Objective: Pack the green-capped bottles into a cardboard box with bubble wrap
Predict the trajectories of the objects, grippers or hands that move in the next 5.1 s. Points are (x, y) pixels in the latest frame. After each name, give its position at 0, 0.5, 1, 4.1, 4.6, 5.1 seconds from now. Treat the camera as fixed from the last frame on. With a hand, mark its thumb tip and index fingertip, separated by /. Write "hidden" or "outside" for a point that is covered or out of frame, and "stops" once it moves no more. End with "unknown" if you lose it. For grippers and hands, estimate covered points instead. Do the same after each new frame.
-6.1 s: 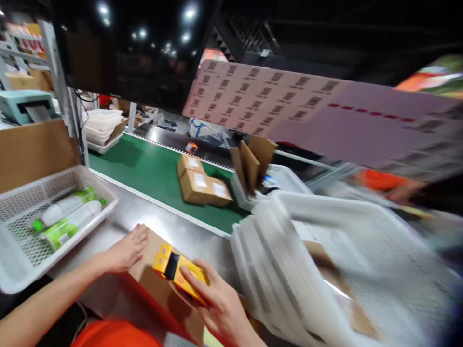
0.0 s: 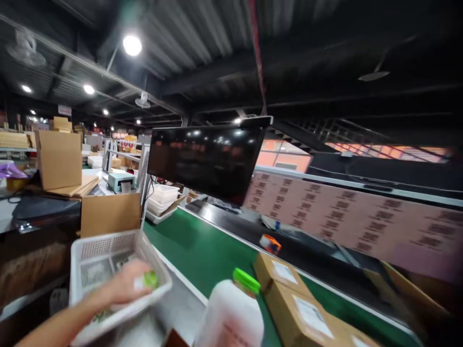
brown cardboard box: (175, 340) (175, 340) outside outside stops
white green-capped bottle: (137, 281) (160, 299) (186, 320) hidden hidden hidden

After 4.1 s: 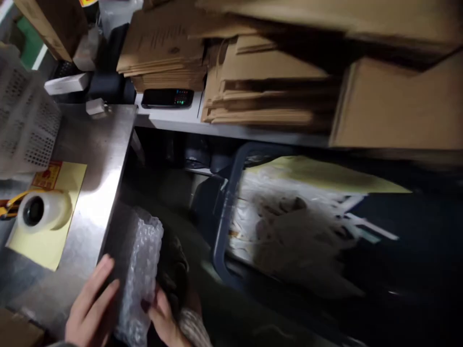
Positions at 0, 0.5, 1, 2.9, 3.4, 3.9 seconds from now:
bubble wrap sheet: (137, 275) outside outside hidden hidden hidden
left hand: (122, 294)/(134, 270) outside outside unknown
right hand: (135, 324)/(127, 282) outside/(152, 327) unknown

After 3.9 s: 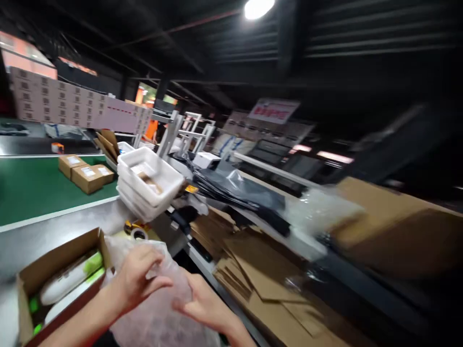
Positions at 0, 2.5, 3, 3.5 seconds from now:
brown cardboard box: (64, 284) (64, 284) (64, 284) (76, 288)
bubble wrap sheet: (156, 304) (74, 285) (76, 277) (78, 267)
left hand: (168, 283)/(161, 266) (44, 302)/(50, 283) (52, 303)/(51, 298) (85, 292)/(73, 276)
right hand: (168, 305)/(162, 272) (92, 270)/(78, 255) (94, 276)/(85, 263) (89, 292)/(91, 273)

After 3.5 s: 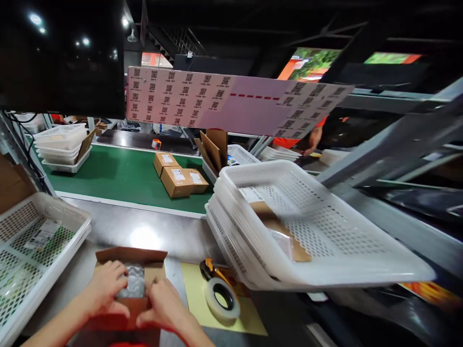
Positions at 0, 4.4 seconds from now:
yellow tape dispenser: (218, 293) (128, 276)
left hand: (129, 321)/(127, 286) (115, 243)/(108, 263)
right hand: (133, 323)/(143, 298) (145, 288)/(137, 283)

